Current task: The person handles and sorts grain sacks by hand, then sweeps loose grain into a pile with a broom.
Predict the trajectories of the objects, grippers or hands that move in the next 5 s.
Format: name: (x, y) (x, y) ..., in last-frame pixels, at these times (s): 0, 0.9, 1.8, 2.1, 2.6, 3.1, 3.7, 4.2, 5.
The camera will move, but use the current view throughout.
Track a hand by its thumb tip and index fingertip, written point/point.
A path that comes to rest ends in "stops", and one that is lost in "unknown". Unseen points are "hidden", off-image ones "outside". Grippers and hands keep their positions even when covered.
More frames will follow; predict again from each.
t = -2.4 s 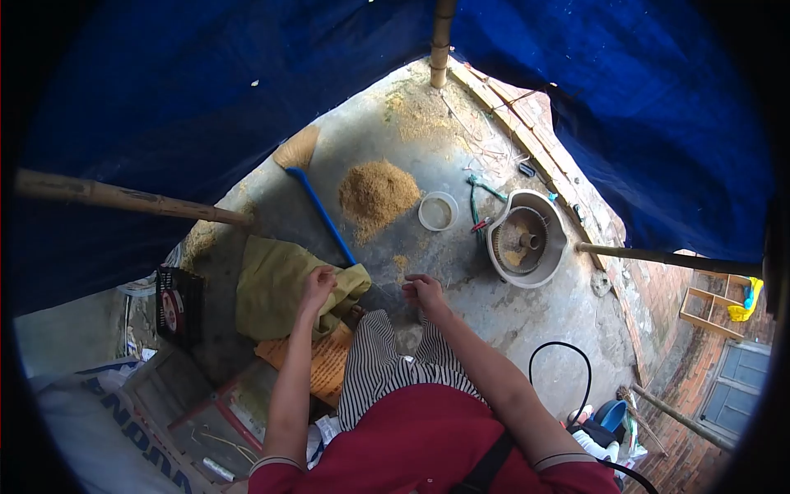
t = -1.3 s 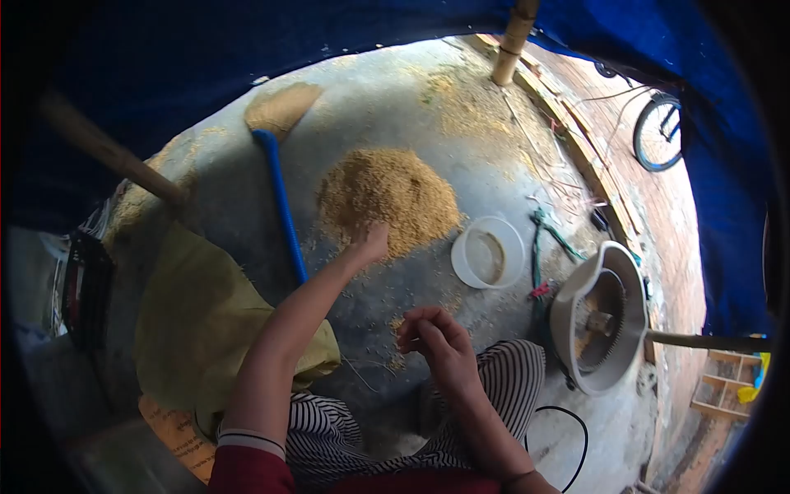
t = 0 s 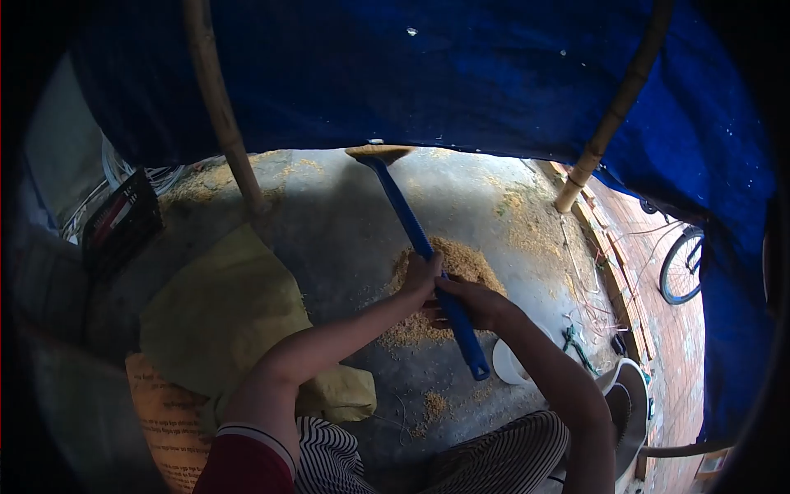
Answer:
straw broom with blue handle: (407, 220) (367, 216) (370, 169) (392, 186) (486, 198) (442, 242) (504, 198) (426, 250) (480, 238)
left hand: (442, 254)/(437, 267) (354, 215)/(340, 211) (376, 191)/(374, 197) (377, 197)/(377, 200) (416, 207)/(414, 212) (424, 220)/(424, 228) (429, 211)/(430, 212) (418, 235)/(421, 243) (446, 235)/(446, 234)
right hand: (443, 275)/(432, 282) (394, 235)/(389, 249) (382, 177)/(374, 189) (411, 198)/(402, 209) (585, 227)/(569, 237) (486, 281)/(472, 291) (565, 217)/(552, 227) (461, 319)/(461, 333) (531, 293)/(522, 292)

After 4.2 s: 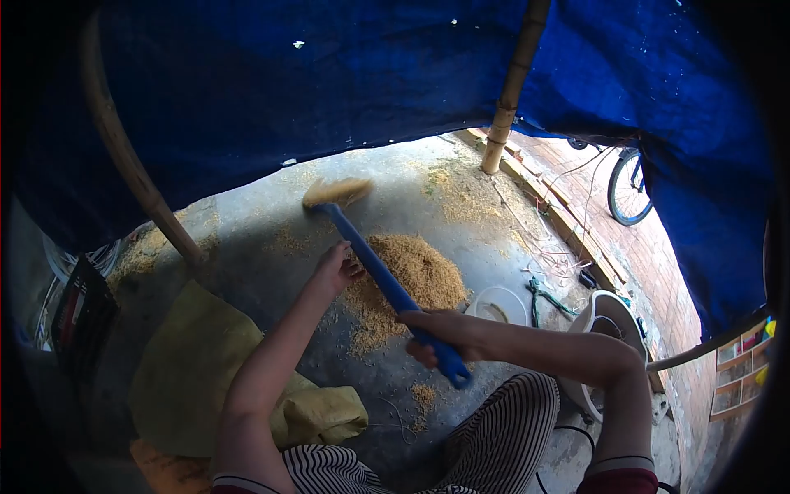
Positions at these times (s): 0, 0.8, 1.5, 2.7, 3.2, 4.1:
straw broom with blue handle: (363, 252) (404, 222) (391, 165) (387, 148) (349, 175) (360, 216)
left hand: (346, 241)/(352, 248) (370, 234)/(372, 233) (322, 331)/(300, 297) (320, 335)/(304, 297) (317, 333)/(302, 295) (334, 269)/(326, 264)
right hand: (404, 312)/(410, 326) (465, 266)/(457, 267) (388, 179)/(389, 184) (423, 163)/(424, 171) (385, 205)/(386, 201) (396, 268)/(395, 250)

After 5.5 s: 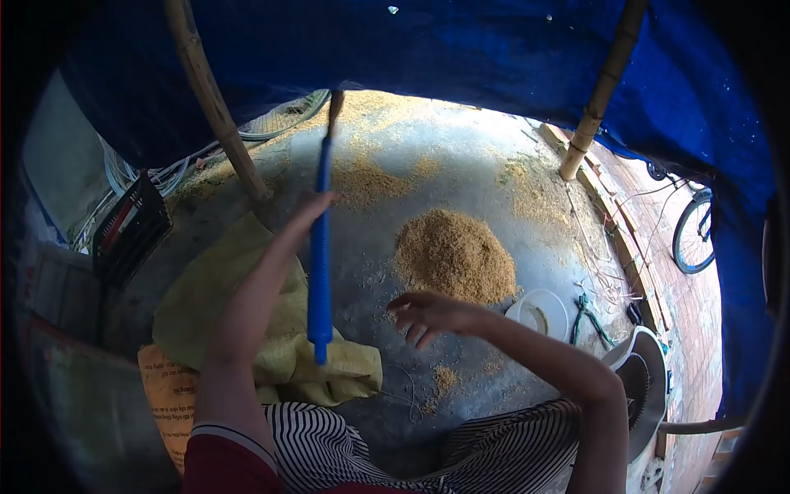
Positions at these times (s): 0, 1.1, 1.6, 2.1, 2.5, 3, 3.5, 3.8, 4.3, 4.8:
straw broom with blue handle: (321, 212) (334, 228) (383, 209) (370, 228) (388, 193) (378, 241) (324, 223) (371, 270) (331, 267) (394, 242)
left hand: (333, 199)/(328, 207) (334, 244)/(323, 232) (352, 243)/(351, 232) (349, 259)/(340, 243) (336, 219)/(337, 216) (372, 256)/(368, 235) (331, 232)/(319, 220) (363, 297)/(354, 276) (337, 289)/(326, 284) (397, 264)/(387, 253)
right hand: (398, 306)/(393, 302) (479, 250)/(473, 251) (489, 250)/(483, 248) (497, 250)/(492, 250) (504, 245)/(499, 242) (514, 249)/(508, 248) (515, 252)/(510, 250) (494, 244)/(489, 243) (478, 242)/(471, 241) (497, 241)/(490, 239)

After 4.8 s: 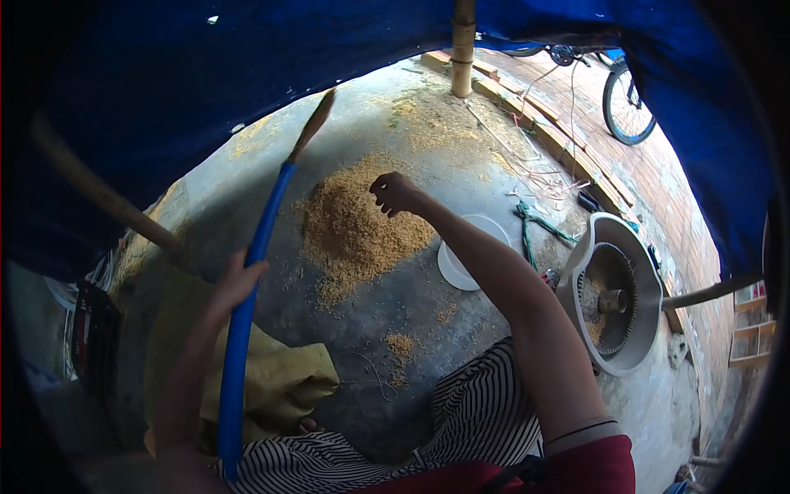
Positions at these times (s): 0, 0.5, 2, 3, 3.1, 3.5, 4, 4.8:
straw broom with blue handle: (259, 245) (302, 231) (446, 208) (519, 207) (538, 236) (524, 222) (474, 234) (387, 221)
left hand: (268, 265)/(261, 257) (305, 254)/(298, 238) (285, 245)/(284, 239) (282, 243)/(278, 227) (284, 245)/(281, 231) (288, 245)/(286, 230) (288, 250)/(285, 235) (281, 253)/(279, 240)
right hand: (375, 191)/(371, 192) (382, 182)/(378, 192) (489, 210)/(491, 221) (508, 200)/(508, 218) (513, 225)/(501, 225) (492, 210)/(495, 222) (463, 228)/(469, 242) (382, 223)/(396, 221)

